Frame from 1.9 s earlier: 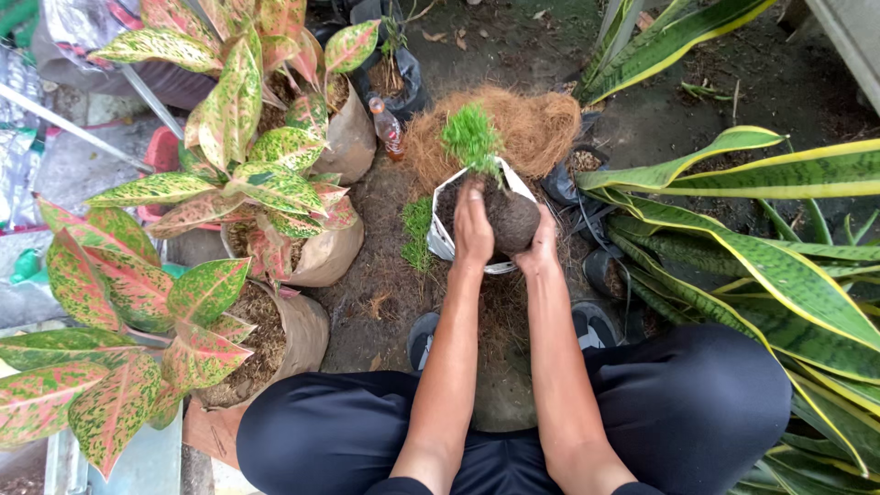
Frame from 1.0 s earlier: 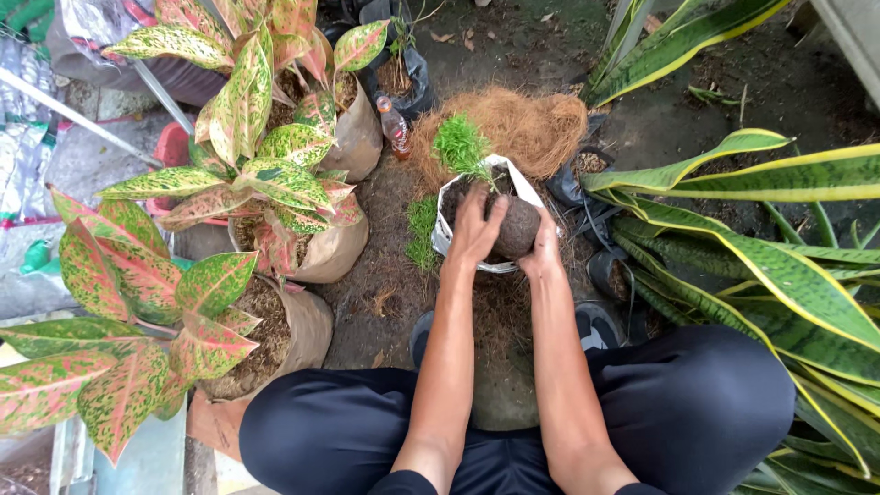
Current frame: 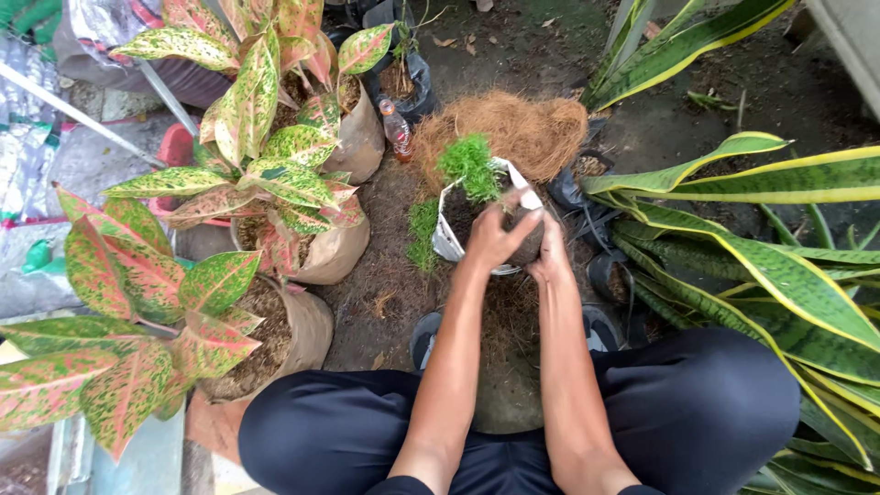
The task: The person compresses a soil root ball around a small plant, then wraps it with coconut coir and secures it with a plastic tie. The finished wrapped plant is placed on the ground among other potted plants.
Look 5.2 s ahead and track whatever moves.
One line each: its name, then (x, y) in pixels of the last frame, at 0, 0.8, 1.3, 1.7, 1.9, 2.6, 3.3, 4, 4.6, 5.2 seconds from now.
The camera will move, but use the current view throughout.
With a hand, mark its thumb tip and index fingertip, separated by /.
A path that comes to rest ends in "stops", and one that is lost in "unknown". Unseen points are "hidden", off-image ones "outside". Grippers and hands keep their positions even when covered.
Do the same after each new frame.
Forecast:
small green plant with soil root ball: (523, 234) (521, 230) (522, 230) (516, 220) (524, 218) (526, 224) (528, 221) (527, 221) (517, 225) (506, 228)
left hand: (534, 217)/(523, 190) (541, 226)/(516, 185) (540, 226)/(514, 177) (545, 220)/(492, 169) (545, 230)/(496, 167) (485, 201)/(523, 187) (486, 198)/(509, 162) (493, 197)/(467, 154) (452, 186)/(435, 156) (450, 183)/(458, 168)

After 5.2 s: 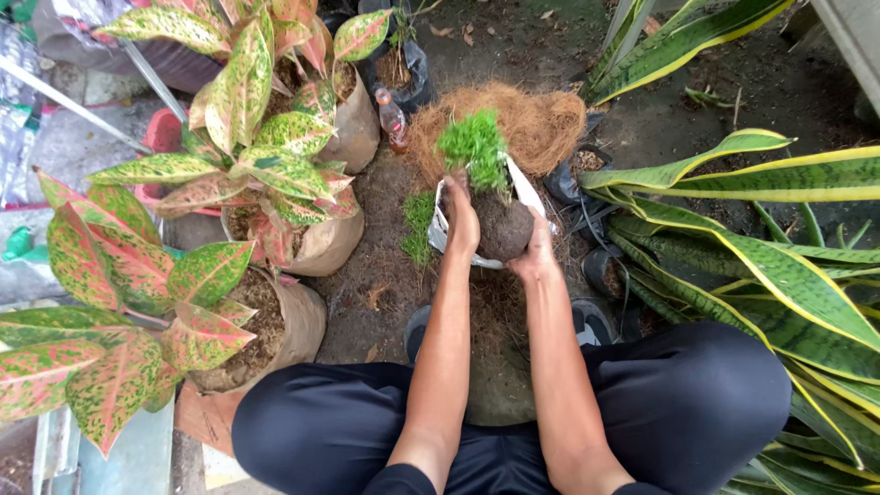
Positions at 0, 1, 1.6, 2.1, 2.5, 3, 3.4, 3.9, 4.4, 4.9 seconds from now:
small green plant with soil root ball: (502, 226) (513, 217) (504, 213) (510, 214) (510, 215) (507, 212) (508, 214) (505, 214) (503, 213) (480, 206)
left hand: (446, 180)/(454, 165) (473, 184)/(504, 186) (474, 188)/(498, 184) (454, 179)/(487, 187) (478, 179)/(485, 175) (479, 182)/(498, 178) (462, 183)/(495, 183) (447, 174)/(477, 165) (464, 182)/(492, 178) (456, 191)/(476, 183)
right hand: (527, 204)/(503, 201) (550, 192)/(525, 191) (557, 186)/(524, 183) (546, 189)/(519, 189) (536, 192)/(509, 187) (541, 187)/(515, 179) (548, 184)/(522, 185) (541, 190)/(517, 184) (545, 187)/(523, 184) (504, 194)/(507, 171)

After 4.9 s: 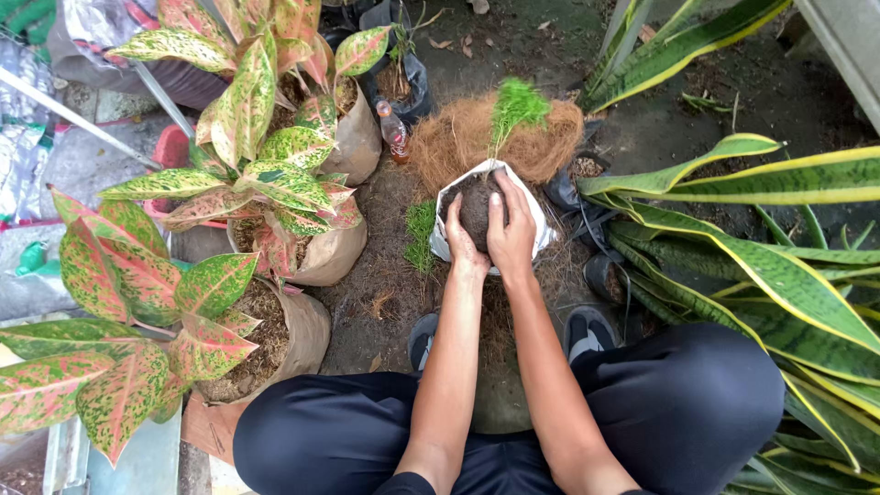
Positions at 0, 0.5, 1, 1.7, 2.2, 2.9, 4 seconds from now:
small green plant with soil root ball: (478, 210) (479, 212) (482, 209) (501, 204) (515, 209) (509, 206) (519, 208)
left hand: (454, 195)/(474, 187) (456, 199)/(477, 193) (460, 190)/(479, 186) (461, 184)/(486, 177) (516, 204)/(509, 175) (474, 207)/(491, 172) (519, 198)/(518, 180)
right hand: (501, 198)/(504, 176) (500, 198)/(490, 186) (495, 203)/(493, 178) (540, 191)/(523, 168) (554, 195)/(529, 173) (548, 184)/(529, 168) (549, 188)/(521, 174)

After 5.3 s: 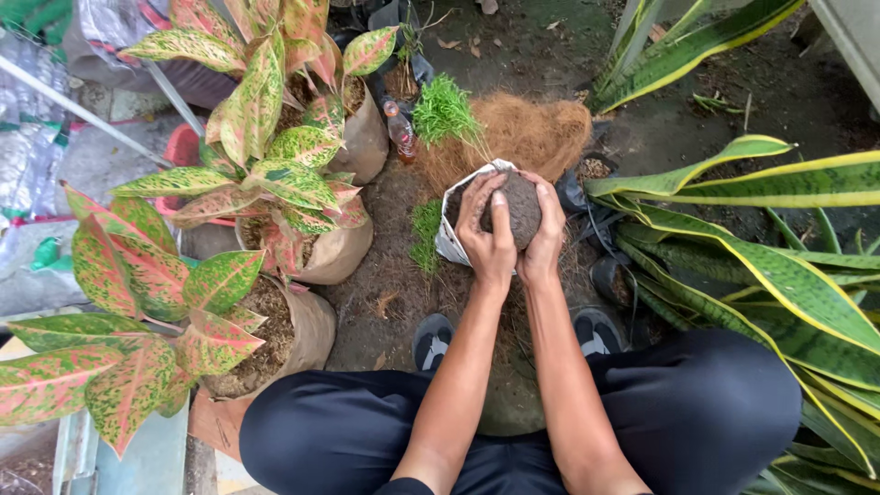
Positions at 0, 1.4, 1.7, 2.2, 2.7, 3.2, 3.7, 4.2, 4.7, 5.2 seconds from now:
small green plant with soil root ball: (512, 209) (527, 210) (505, 207) (532, 214) (499, 211) (520, 222) (509, 224) (517, 226) (538, 230) (537, 234)
left hand: (496, 194)/(500, 177) (458, 201)/(491, 164) (454, 197)/(486, 174) (460, 187)/(484, 158) (451, 196)/(491, 188) (443, 177)/(473, 163) (476, 197)/(505, 193) (474, 189)/(508, 188) (512, 253)/(513, 237) (514, 256)/(508, 246)
right hand: (543, 186)/(521, 173) (566, 195)/(543, 175) (542, 192)/(520, 176) (560, 200)/(537, 178) (535, 181)/(526, 160) (548, 202)/(523, 191) (545, 202)/(525, 188) (547, 210)/(530, 203) (575, 221)/(556, 208) (579, 222)/(555, 215)

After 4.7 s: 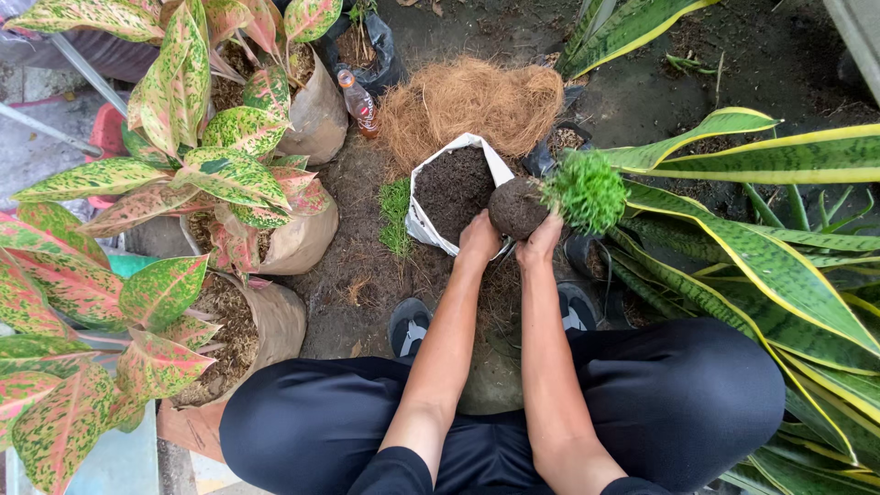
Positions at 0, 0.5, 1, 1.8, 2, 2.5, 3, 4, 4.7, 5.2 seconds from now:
small green plant with soil root ball: (518, 208) (518, 212) (521, 209) (515, 206) (514, 205) (516, 201) (458, 193) (504, 197) (488, 197) (492, 201)
left hand: (493, 231)/(493, 214) (495, 234)/(489, 224) (459, 191)/(469, 202) (455, 189)/(460, 185) (451, 181)/(462, 189) (459, 181)/(464, 169) (433, 180)/(452, 168) (433, 170)/(454, 156) (445, 171)/(452, 144) (472, 195)/(477, 170)
right hand: (557, 196)/(536, 184) (561, 197)/(536, 191) (562, 196)/(538, 186) (554, 190)/(528, 182) (552, 190)/(528, 184) (552, 186)/(527, 181) (482, 181)/(482, 167) (543, 186)/(515, 172) (523, 181)/(500, 173) (516, 185)/(493, 178)

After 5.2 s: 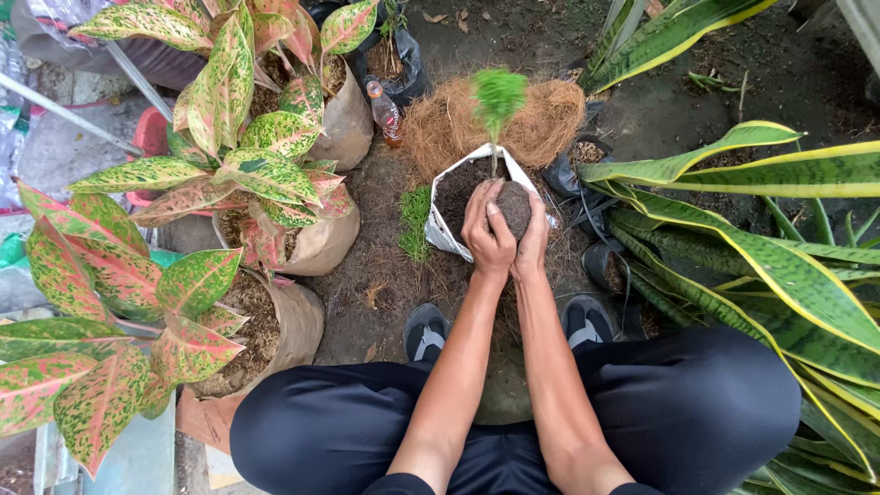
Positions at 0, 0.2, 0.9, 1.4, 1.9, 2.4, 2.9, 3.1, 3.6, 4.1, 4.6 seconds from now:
left hand: (491, 203)/(496, 179) (491, 208)/(493, 174) (501, 209)/(504, 177) (495, 215)/(506, 173) (437, 151)/(435, 126) (462, 148)/(464, 141) (454, 146)/(464, 140) (457, 149)/(456, 152) (483, 151)/(453, 136) (504, 155)/(467, 132) (455, 162)/(508, 159)
right hand: (534, 195)/(511, 188) (543, 190)/(517, 184) (546, 188)/(522, 175) (556, 181)/(526, 164) (568, 181)/(539, 163) (552, 184)/(527, 168) (548, 184)/(519, 176) (547, 182)/(517, 172) (545, 183)/(511, 172) (548, 189)/(513, 174) (561, 176)/(535, 158)

